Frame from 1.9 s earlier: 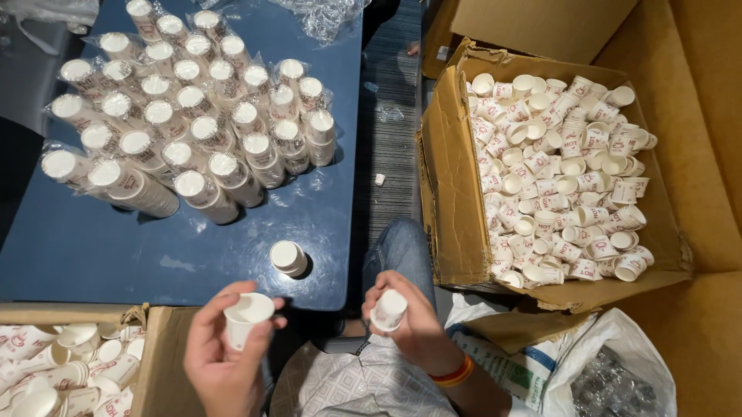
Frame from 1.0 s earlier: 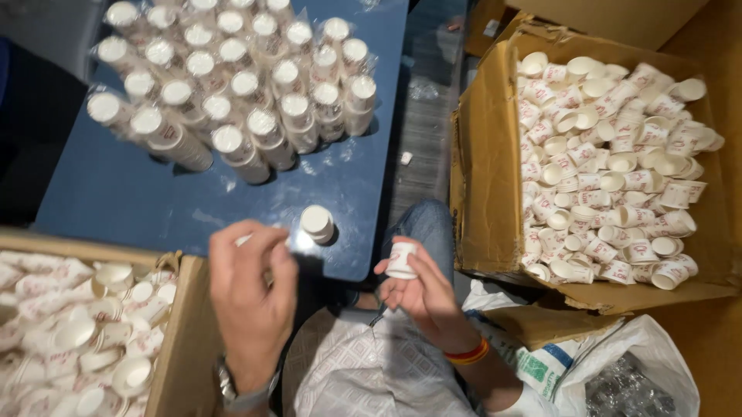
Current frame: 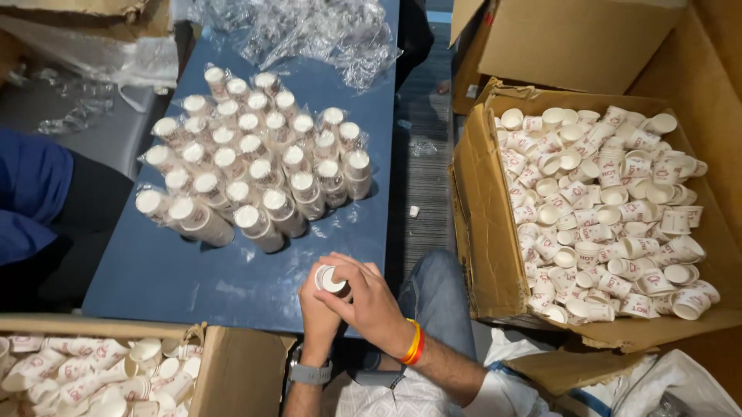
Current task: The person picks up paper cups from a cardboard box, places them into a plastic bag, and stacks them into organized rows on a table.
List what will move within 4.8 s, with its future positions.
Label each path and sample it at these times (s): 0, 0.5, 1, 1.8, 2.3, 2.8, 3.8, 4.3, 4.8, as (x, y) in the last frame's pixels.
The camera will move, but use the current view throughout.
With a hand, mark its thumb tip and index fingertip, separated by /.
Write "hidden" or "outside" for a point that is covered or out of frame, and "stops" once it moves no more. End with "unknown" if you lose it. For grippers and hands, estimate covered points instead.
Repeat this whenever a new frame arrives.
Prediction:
white printed paper cup: hidden hidden hidden (576, 255) (341, 256) (317, 264) hidden hidden hidden
left hand: (354, 279)/(339, 269) (356, 282)/(341, 273) (357, 283)/(342, 275) (356, 282)/(339, 273) (349, 272)/(328, 256) (325, 320)/(296, 290) outside unknown
right hand: (319, 296)/(335, 274) (495, 261)/(515, 232) (541, 322)/(533, 304) (555, 261)/(560, 245) (349, 234)/(331, 244) (325, 259)/(309, 264) (333, 264)/(350, 229) (461, 297)/(477, 272) (408, 311)/(421, 285)

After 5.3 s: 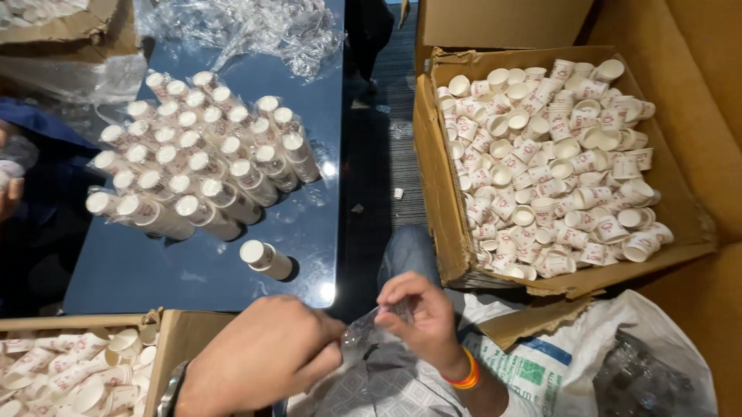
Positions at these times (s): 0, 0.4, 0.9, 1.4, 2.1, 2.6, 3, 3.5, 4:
tall stack of paper cups: (265, 259) (265, 259) (265, 259) (265, 259) (265, 259) (265, 259) (275, 285) (293, 302) (301, 285)
clear plastic sleeve: (365, 334) (348, 375) (326, 367) (326, 368) (233, 287) (287, 255) (273, 280) (282, 296) (295, 282)
left hand: (336, 348)/(322, 350) (286, 415)/outside (332, 348)/(338, 332) (337, 345)/(345, 325) (251, 265)/(253, 254) (267, 270)/(267, 268) (300, 289)/(252, 258) (283, 283)/(294, 273) (341, 310)/(340, 292)
right hand: (376, 324)/(390, 306) (386, 326)/(386, 312) (339, 338)/(338, 328) (353, 322)/(351, 316) (300, 247)/(307, 238) (305, 265)/(308, 258) (301, 291)/(298, 277) (314, 319)/(321, 290) (323, 316)/(329, 282)

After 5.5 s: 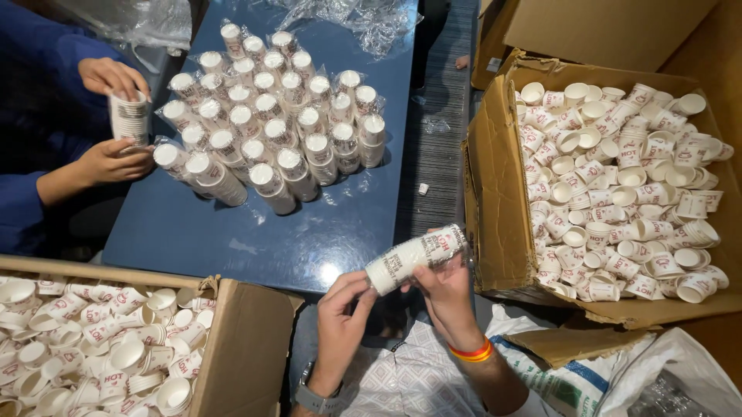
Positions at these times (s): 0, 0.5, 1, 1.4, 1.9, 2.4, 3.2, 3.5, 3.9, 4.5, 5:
tall stack of paper cups: (414, 259) (389, 229) (378, 161) (376, 137) (370, 126) stops
clear plastic sleeve: (416, 258) (390, 228) (377, 160) (376, 136) (370, 125) stops
left hand: (373, 290)/(373, 278) (354, 272)/(331, 239) (322, 245)/(322, 239) (323, 246)/(322, 240) (322, 244)/(321, 239) (325, 249)/(325, 243) (329, 253)/(329, 247) stops
right hand: (417, 266)/(432, 231) (381, 242)/(399, 209) (368, 176)/(386, 144) (366, 158)/(389, 129) (363, 151)/(383, 118) (571, 226)/(588, 212) (542, 280)/(529, 258) (538, 281)/(526, 257) (543, 277)/(536, 266) (544, 270)/(545, 265) (549, 261)/(552, 257)

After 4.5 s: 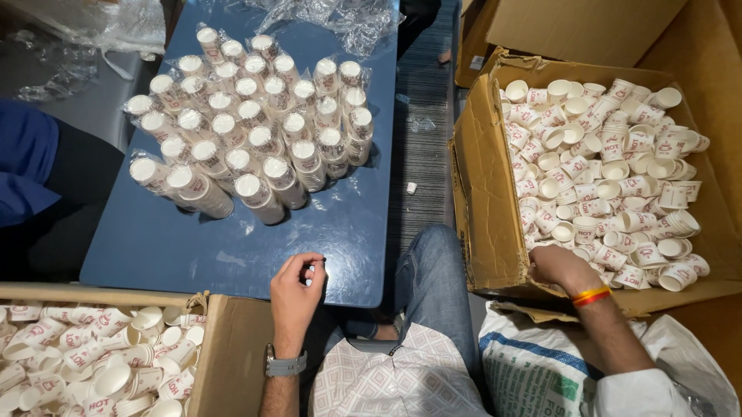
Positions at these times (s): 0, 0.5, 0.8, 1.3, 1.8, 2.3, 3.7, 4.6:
short stack of nested paper cups: hidden hidden hidden (493, 262) (338, 326) (291, 317) (311, 320) (311, 316)
white printed paper cup: hidden hidden hidden hidden hidden (355, 265) (318, 272) (318, 272)
white printed paper cup: hidden hidden hidden hidden hidden hidden (333, 249) (341, 281)
left hand: (320, 262)/(319, 257) (323, 267)/(321, 261) (321, 267)/(319, 261) (394, 301)/(388, 263) (353, 332)/(346, 301) (294, 323)/(289, 300) (310, 319)/(314, 297) (311, 319)/(314, 296)
right hand: (534, 271)/(535, 266) (539, 262)/(541, 258) (524, 255)/(522, 253) (513, 266)/(508, 245) (362, 351)/(344, 307) (363, 278)/(351, 245) (336, 262)/(341, 247) (346, 301)/(342, 269)

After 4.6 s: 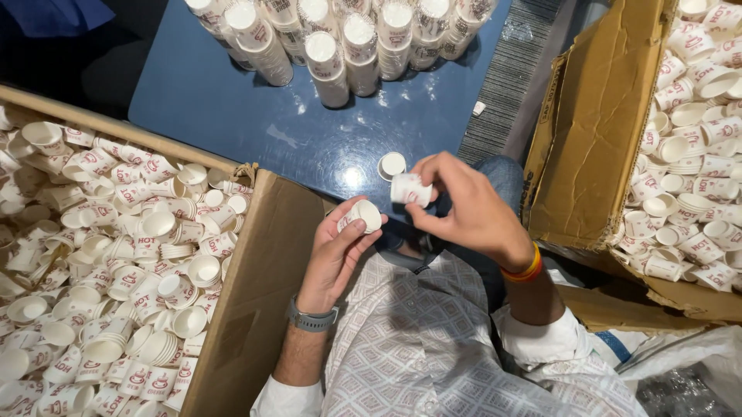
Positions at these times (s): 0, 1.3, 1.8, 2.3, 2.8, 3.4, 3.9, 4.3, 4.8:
short stack of nested paper cups: (361, 218) (363, 220) (359, 220) (357, 221) (336, 212) (386, 173) (388, 174) (390, 179) (391, 173)
white printed paper cup: (410, 190) (394, 169) hidden hidden hidden hidden hidden hidden hidden
white printed paper cup: hidden (388, 218) (381, 164) (390, 180) hidden hidden hidden hidden hidden
left hand: (361, 221)/(366, 198) (363, 223)/(368, 200) (357, 221)/(363, 201) (353, 220)/(361, 200) (345, 217)/(346, 198) (398, 182)/(377, 152) (398, 184)/(379, 157) (398, 184)/(381, 159) (403, 206)/(371, 156)
right hand: (409, 212)/(415, 177) (386, 238)/(377, 208) (375, 182)/(382, 159) (382, 219)/(395, 186) (401, 215)/(390, 168) (378, 196)/(386, 158) (383, 193)/(397, 161) (435, 205)/(446, 173) (600, 263)/(601, 240)

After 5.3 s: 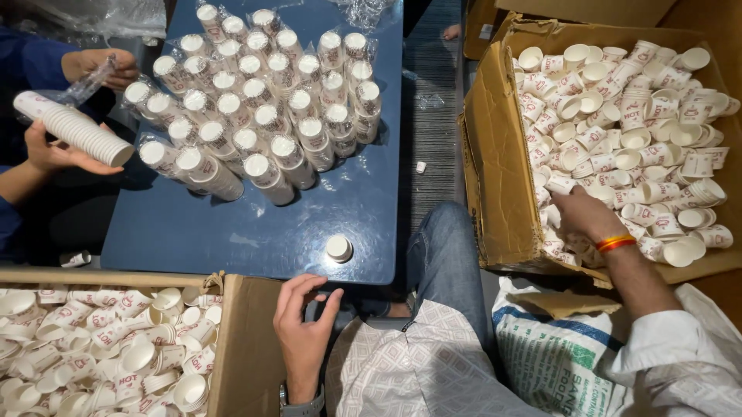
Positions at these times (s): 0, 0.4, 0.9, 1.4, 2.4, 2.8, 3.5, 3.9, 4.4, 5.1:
short stack of nested paper cups: (561, 185) (565, 215) (301, 305) (284, 260) (284, 288) (302, 243) (308, 253) (290, 246) (336, 232) (333, 243)
white printed paper cup: hidden (535, 222) (377, 246) (329, 248) (345, 228) (327, 225) (330, 227) (330, 227) hidden hidden
white printed paper cup: hidden hidden hidden hidden hidden hidden (336, 251) (357, 211) (359, 225) (361, 244)
left hand: (338, 293)/(322, 278) (393, 307)/(386, 286) (319, 312)/(305, 285) (297, 251)/(277, 247) (309, 284)/(279, 273) (326, 245)/(305, 225) (334, 263)/(319, 235) (314, 253)/(291, 231) (354, 240)/(332, 218) (356, 247)/(340, 228)
right hand: (556, 229)/(550, 198) (546, 229)/(567, 203) (372, 271)/(374, 219) (327, 280)/(331, 257) (346, 232)/(343, 213) (342, 214)/(339, 206) (340, 266)/(330, 234) (345, 224)/(344, 193) (360, 261)/(366, 214) (549, 256)/(552, 234)

